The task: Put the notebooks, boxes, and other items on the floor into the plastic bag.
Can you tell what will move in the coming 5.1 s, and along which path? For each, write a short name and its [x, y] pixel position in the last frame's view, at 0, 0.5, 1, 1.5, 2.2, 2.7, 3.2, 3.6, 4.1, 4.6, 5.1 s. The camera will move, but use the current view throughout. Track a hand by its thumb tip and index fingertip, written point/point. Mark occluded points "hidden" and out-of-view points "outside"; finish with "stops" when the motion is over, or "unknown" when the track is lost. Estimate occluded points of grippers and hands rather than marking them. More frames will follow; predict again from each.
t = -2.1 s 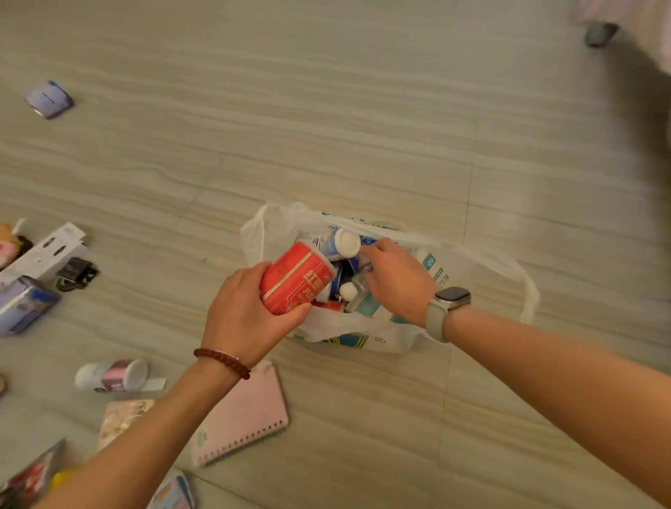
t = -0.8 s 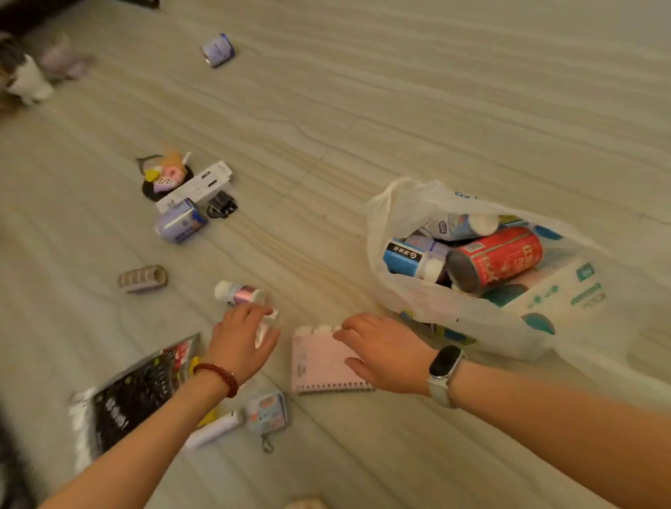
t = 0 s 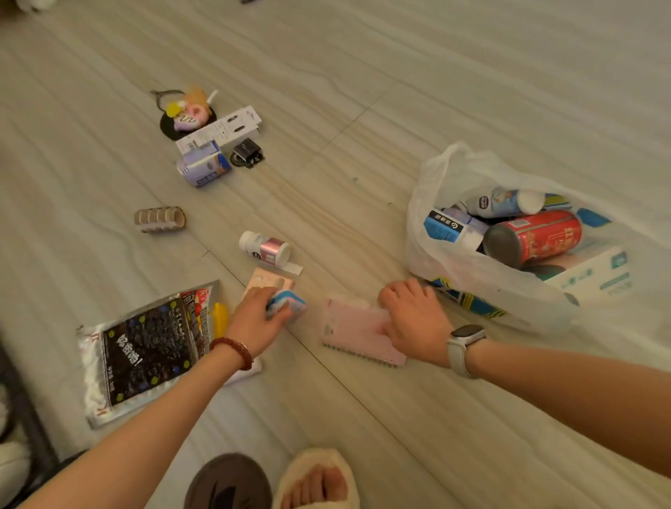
white plastic bag: [529, 247] [529, 247] [529, 247] [523, 248] [510, 258] [498, 234] stops
pink spiral notebook: [362, 332] [490, 236] [495, 205] [474, 190] stops
small blue patterned pouch: [285, 305] [397, 204] [440, 218] [582, 233] [552, 220] stops
peach illustrated flat packet: [267, 283] [267, 283] [267, 283] [267, 283] [267, 283] [267, 283] [267, 283] [267, 283] [283, 314] [355, 241] [510, 178]
black and silver foil packet: [149, 351] [149, 351] [149, 351] [149, 351] [149, 351] [149, 351] [149, 351] [149, 351] [124, 332] [188, 155] [526, 68]
yellow box: [220, 319] [220, 319] [220, 319] [220, 319] [220, 319] [220, 319] [220, 319] [220, 319] [208, 317] [209, 221] [391, 150]
left hand: [295, 302]/[286, 295] [407, 197]/[396, 177] [460, 207]/[456, 193] [604, 237]/[598, 209] [501, 142]/[487, 158] [504, 82]/[507, 103] [319, 192]/[301, 168] [206, 335]/[172, 321] [225, 330]/[190, 316] [238, 233]/[191, 197] [401, 183]/[350, 112]
right hand: [376, 317]/[380, 297] [545, 207]/[541, 189] [542, 183]/[543, 176] [633, 211]/[629, 220] [651, 207]/[636, 214] [667, 153]/[645, 156] [429, 149]/[415, 111] [269, 304]/[252, 284] [272, 320]/[276, 287] [348, 233]/[358, 202] [542, 160]/[527, 179]

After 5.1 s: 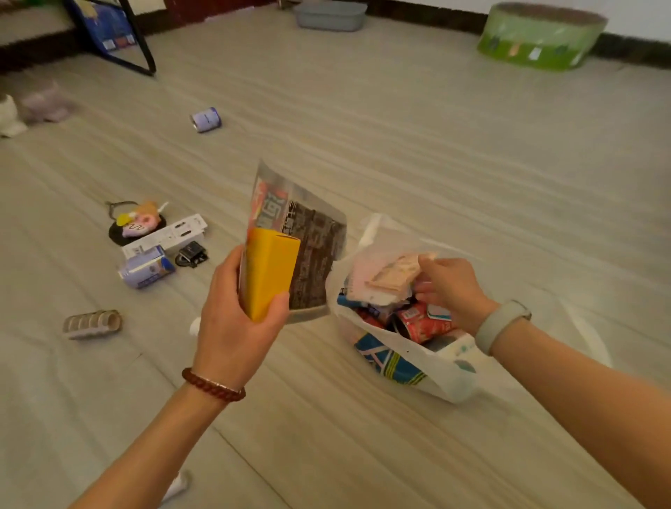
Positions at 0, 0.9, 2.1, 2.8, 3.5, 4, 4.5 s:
black and silver foil packet: [299, 247] [306, 294] [502, 226] [414, 304] [397, 276] [399, 283] [399, 283]
yellow box: [269, 273] [292, 352] [394, 294] [339, 253] [349, 262] [427, 325] [428, 333]
left hand: [291, 291]/[252, 237] [298, 384]/[302, 293] [406, 319]/[408, 264] [361, 263]/[344, 230] [372, 277]/[358, 244] [433, 347]/[420, 286] [376, 353]/[376, 355]
right hand: [419, 258]/[415, 272] [316, 286]/[330, 278] [570, 225]/[578, 214] [464, 280]/[466, 270] [421, 288]/[420, 293] [440, 281]/[425, 300] [442, 323]/[451, 317]

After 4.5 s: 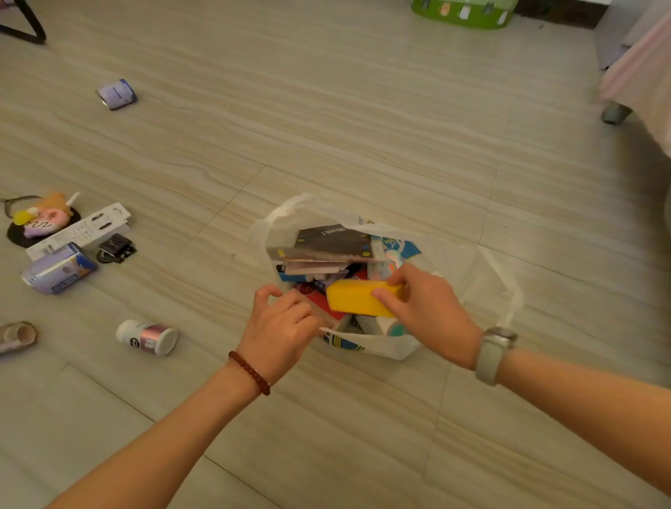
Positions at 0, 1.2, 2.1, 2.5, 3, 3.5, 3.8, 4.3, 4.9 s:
yellow box: [365, 298] hidden [309, 303] stops
white tube: hidden [116, 504] [328, 330] [342, 310] hidden hidden hidden hidden hidden
white bottle with pink label: [147, 337] [137, 336] [384, 305] [408, 272] [411, 282] [415, 252] [425, 205] hidden hidden
left hand: [317, 325]/[316, 326] outside/[93, 480] [316, 334]/[316, 308] [329, 298]/[333, 295] [345, 302]/[351, 271] [339, 318]/[332, 288] [271, 314]/[268, 259] unknown
right hand: [375, 286]/[385, 279] [140, 360]/[160, 318] [384, 327]/[391, 293] [405, 281]/[419, 254] [407, 292]/[423, 281] [390, 276]/[390, 255] [405, 270]/[391, 251] unknown

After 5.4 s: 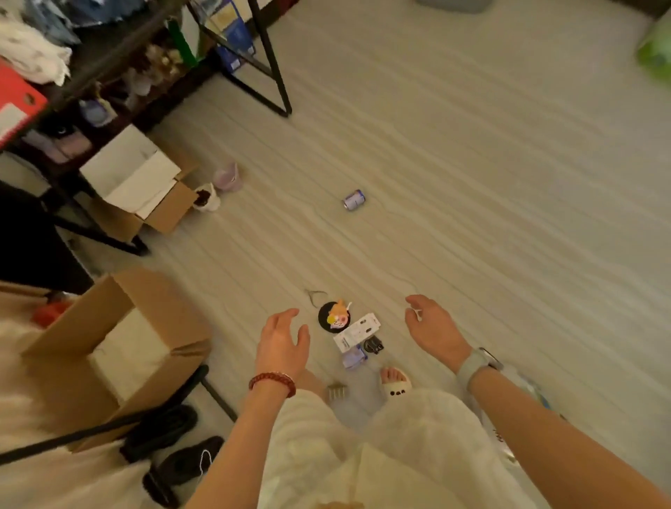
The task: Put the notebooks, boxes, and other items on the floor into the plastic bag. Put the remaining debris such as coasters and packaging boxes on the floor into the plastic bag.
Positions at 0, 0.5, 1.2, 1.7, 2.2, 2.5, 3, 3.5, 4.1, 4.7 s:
white plastic bag: [521, 399] [521, 399] [521, 399] [521, 399] [521, 399] [521, 399] [521, 399] [521, 399] [504, 422] [512, 423]
ice-cream-shaped toy: [338, 315] [338, 315] [338, 313] [349, 321] [444, 359] [514, 405] [552, 436] [555, 440] [553, 469] [553, 469]
lavender can: [354, 358] [354, 358] [355, 355] [355, 380] [452, 461] [538, 505] [545, 470] [523, 447] [509, 457] [509, 457]
left hand: [303, 325]/[297, 307] [322, 273]/[329, 267] [337, 322]/[335, 304] [351, 326]/[350, 315] [453, 367]/[454, 355] [533, 418]/[531, 400] [568, 449]/[570, 435] [566, 454]/[580, 443] [528, 432]/[557, 423] [539, 429]/[540, 416]
right hand: [408, 310]/[407, 298] [368, 357]/[374, 355] [346, 349]/[361, 362] [349, 372]/[352, 383] [453, 448]/[446, 456] [547, 495]/[535, 500] [545, 464]/[541, 479] [535, 457]/[538, 469] [578, 495]/[565, 494] [571, 501]/[563, 494]

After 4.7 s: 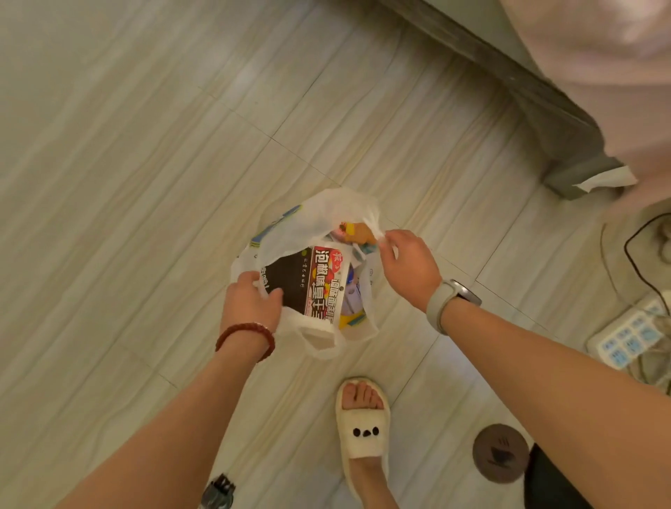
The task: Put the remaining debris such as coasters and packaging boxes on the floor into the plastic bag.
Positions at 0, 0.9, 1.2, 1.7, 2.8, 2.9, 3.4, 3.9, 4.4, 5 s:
white plastic bag: [309, 273] [305, 266] [305, 266] [305, 266] [305, 266] [305, 266] [305, 266] [307, 261] [323, 249] [323, 249]
brown round coaster: [500, 453] [500, 453] [500, 453] [395, 449] [366, 403] [379, 381] [365, 290] [381, 310] stops
beige hair claw clip: outside outside outside outside [214, 456] [193, 467] [332, 309] [367, 250] [375, 285] [375, 285]
left hand: [274, 284]/[257, 272] outside/[317, 498] [352, 471]/[354, 441] outside/[328, 493] [226, 475]/[210, 444] [207, 490]/[190, 448] [350, 324]/[317, 293] [374, 276]/[363, 243] [272, 371]/[262, 341] outside
right hand: [383, 240]/[380, 243] outside/[448, 499] [462, 451]/[495, 441] [380, 478]/[379, 469] [386, 426]/[385, 400] [401, 405]/[403, 378] [378, 277]/[383, 259] [399, 247]/[402, 226] [312, 335]/[298, 312] outside/[179, 498]

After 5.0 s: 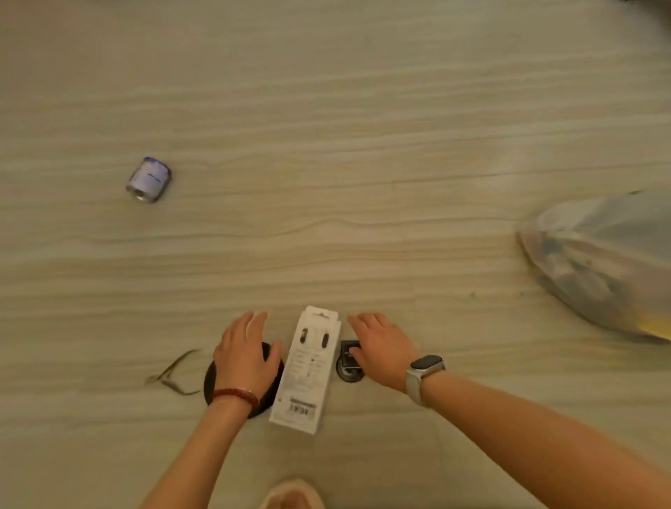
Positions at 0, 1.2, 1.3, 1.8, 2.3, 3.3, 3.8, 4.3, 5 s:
white plastic bag: [603, 262] [603, 262] [603, 262] [603, 262] [652, 307] outside outside outside outside
white smart band box: [306, 369] [514, 181] [615, 156] outside outside outside outside stops
black keychain gadget: [351, 359] [645, 192] outside outside outside outside outside hidden hidden
left hand: [277, 335]/[262, 308] [480, 197]/[460, 161] [558, 174]/[540, 133] outside outside outside outside/[665, 266] [604, 161]/[582, 173] [577, 194]/[617, 151]
right hand: [351, 343]/[348, 314] [606, 203]/[621, 155] outside outside outside outside outside outside outside

